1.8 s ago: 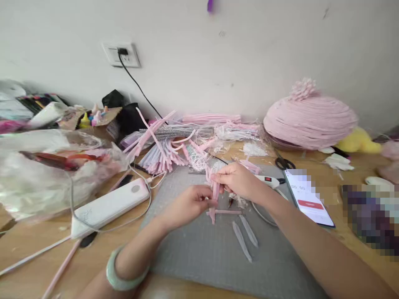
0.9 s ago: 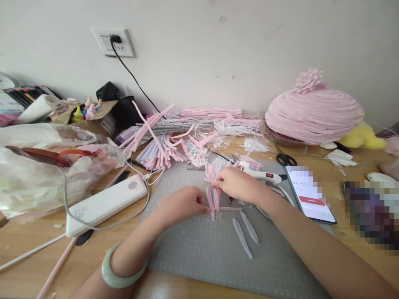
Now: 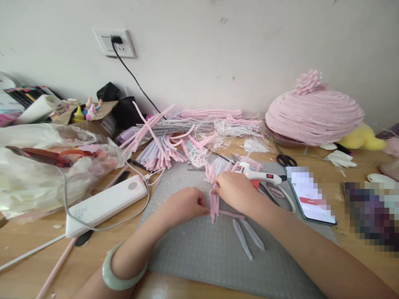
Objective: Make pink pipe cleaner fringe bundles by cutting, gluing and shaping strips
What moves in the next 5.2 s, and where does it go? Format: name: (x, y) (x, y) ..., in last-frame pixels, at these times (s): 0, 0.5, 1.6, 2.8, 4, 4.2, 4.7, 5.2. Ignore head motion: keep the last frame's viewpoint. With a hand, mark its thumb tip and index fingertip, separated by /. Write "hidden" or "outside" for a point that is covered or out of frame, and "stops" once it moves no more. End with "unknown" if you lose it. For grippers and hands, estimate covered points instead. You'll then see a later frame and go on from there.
pink pipe cleaner fringe bundle: (214, 208) (216, 208) (225, 194) (220, 179) (218, 179) (217, 179) (217, 179) (213, 176)
folded pink pipe cleaner: (216, 203) (218, 206) (229, 190) (226, 175) (223, 176) (223, 176) (222, 176) (216, 172)
left hand: (208, 212)/(200, 215) (207, 214)/(206, 217) (220, 198)/(215, 203) (216, 188)/(212, 190) (216, 189)/(209, 197) (216, 188)/(209, 197) (218, 187)/(216, 193) (216, 185)/(212, 193)
right hand: (215, 190)/(220, 193) (218, 190)/(223, 199) (233, 180)/(233, 189) (229, 187)/(235, 198) (225, 186)/(235, 201) (225, 186)/(237, 202) (224, 188)/(225, 192) (226, 185)/(223, 189)

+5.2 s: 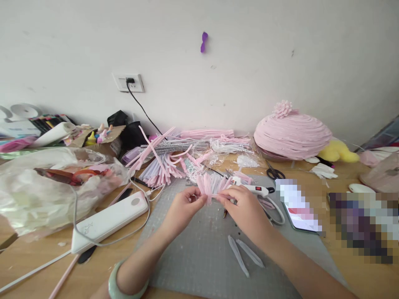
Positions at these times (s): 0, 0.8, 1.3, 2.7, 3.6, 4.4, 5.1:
white hot glue gun: (252, 189) (252, 189) (252, 189) (236, 190) (235, 194) stops
pink pipe cleaner fringe bundle: (208, 189) (208, 221) (202, 219) (202, 219) (207, 216) stops
folded pink pipe cleaner: (210, 185) (206, 203) (202, 215) (202, 215) (209, 212) stops
left hand: (209, 196)/(207, 204) (213, 201)/(220, 187) (191, 182)/(189, 177) (198, 215)/(194, 206) (203, 212)/(207, 201) (205, 216)/(209, 200) (208, 218)/(210, 197)
right hand: (218, 197)/(216, 200) (211, 210)/(209, 220) (214, 188)/(210, 195) (256, 193)/(250, 191) (244, 200)/(247, 196) (247, 201)/(242, 194) (250, 200)/(245, 195)

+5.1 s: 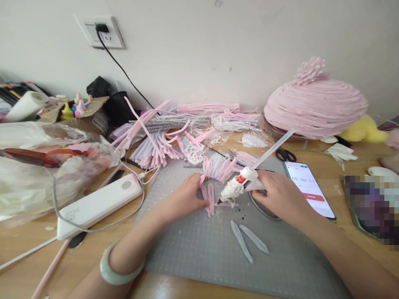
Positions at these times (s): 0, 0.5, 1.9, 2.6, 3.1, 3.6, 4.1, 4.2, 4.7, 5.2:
white hot glue gun: (241, 182) (243, 183) (260, 163) stops
pink pipe cleaner fringe bundle: (209, 202) (210, 202) (211, 214) stops
folded pale blue pipe cleaner: (241, 242) (241, 242) (241, 242) (237, 237) (244, 239) (241, 206) (218, 203) (217, 203) (216, 205) (215, 208)
folded pale blue pipe cleaner: (254, 238) (254, 238) (254, 238) (242, 233) (253, 244) (250, 241) stops
folded pink pipe cleaner: (212, 198) (212, 198) (213, 209) (212, 210) stops
folded pink pipe cleaner: (202, 179) (202, 180) (206, 188) stops
left hand: (209, 203)/(211, 181) (209, 203)/(210, 180) (209, 217)/(214, 192) (210, 217)/(213, 193) (209, 217)/(215, 201) (208, 216)/(212, 201) (208, 216)/(210, 201) stops
right hand: (258, 185)/(252, 179) (263, 185)/(255, 181) (256, 186)/(261, 194) (249, 238)/(241, 236) (260, 245)/(254, 249) (242, 208)/(245, 214) (217, 203)/(227, 207) (218, 203)/(226, 206) (217, 205)/(224, 207) (215, 194)/(223, 202)

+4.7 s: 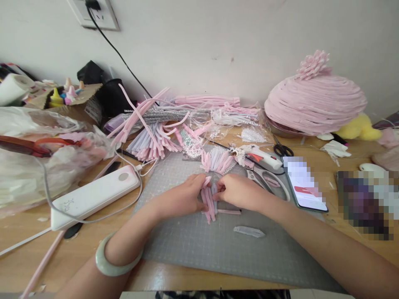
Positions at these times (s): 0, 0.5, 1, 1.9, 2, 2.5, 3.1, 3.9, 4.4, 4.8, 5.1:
folded pale blue pipe cleaner: (249, 231) (249, 231) (249, 231) (249, 231) (248, 230) (246, 231) (233, 211) (223, 203) stops
left hand: (208, 208)/(210, 193) (206, 207)/(208, 193) (208, 207)/(210, 193) (211, 210)/(212, 189) (212, 211)/(212, 190) (209, 210)/(211, 189) (216, 209)/(212, 190) stops
right hand: (216, 197)/(223, 199) (214, 187)/(222, 194) (216, 189)/(222, 193) (244, 224)/(246, 224) (248, 233)/(248, 234) (253, 233)/(251, 237) (241, 204)/(238, 213) (223, 200)/(220, 194) (227, 202)/(225, 201) (225, 211)/(223, 207) (224, 215)/(224, 209)

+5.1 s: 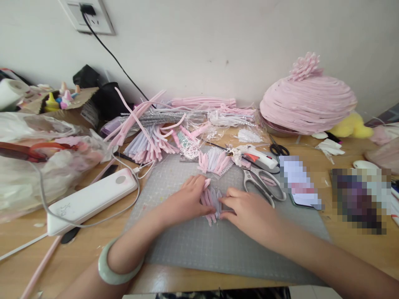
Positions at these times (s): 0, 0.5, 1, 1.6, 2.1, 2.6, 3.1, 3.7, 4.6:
white hot glue gun: (255, 157) (255, 157) (255, 157) (255, 157) (255, 157) (252, 157) (247, 178) (242, 183) (244, 184)
folded pink pipe cleaner: (268, 181) (268, 181) (269, 181) (246, 188) (215, 202) (209, 193) stops
folded pink pipe cleaner: (207, 183) (207, 183) (205, 183) (202, 177) (203, 183) (198, 175) (195, 173) (196, 173) (199, 174)
left hand: (213, 211)/(209, 192) (213, 211)/(210, 192) (214, 204)/(211, 191) (217, 187)/(215, 185) (219, 194)/(206, 196) (213, 184)/(199, 185) (211, 182)/(199, 185) (211, 184)/(204, 185) (214, 187)/(208, 187)
right hand: (222, 215)/(222, 209) (225, 215)/(226, 212) (270, 182)/(272, 190) (257, 189)/(267, 194) (223, 184)/(225, 191) (263, 159)/(258, 156) (255, 189)/(254, 174) (258, 185)/(249, 178) (262, 184)/(251, 179)

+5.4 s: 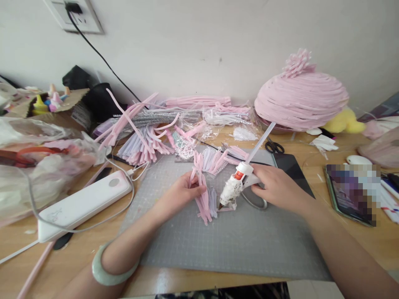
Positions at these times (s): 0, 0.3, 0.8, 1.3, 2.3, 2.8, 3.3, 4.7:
white hot glue gun: (238, 184) (240, 182) (246, 173) (252, 149) (252, 153) stops
folded pink pipe cleaner: (204, 194) (204, 193) (204, 192) (205, 190) (215, 200) (221, 203) (219, 204) (219, 206)
folded pink pipe cleaner: (193, 175) (193, 175) (192, 174) (190, 173) (197, 177) (195, 176) (205, 189) (208, 200)
left hand: (209, 187)/(203, 186) (208, 187)/(203, 187) (208, 186)/(200, 186) (207, 183)/(192, 185) (219, 195)/(208, 193) (207, 183)/(202, 188) (210, 198)/(213, 201) (210, 203)/(221, 201)
right hand: (254, 182)/(246, 180) (257, 181)/(248, 178) (252, 183)/(251, 168) (258, 156)/(255, 153) (214, 189)/(216, 192) (223, 194)/(223, 199) (219, 193)/(221, 200) (227, 225)/(222, 220)

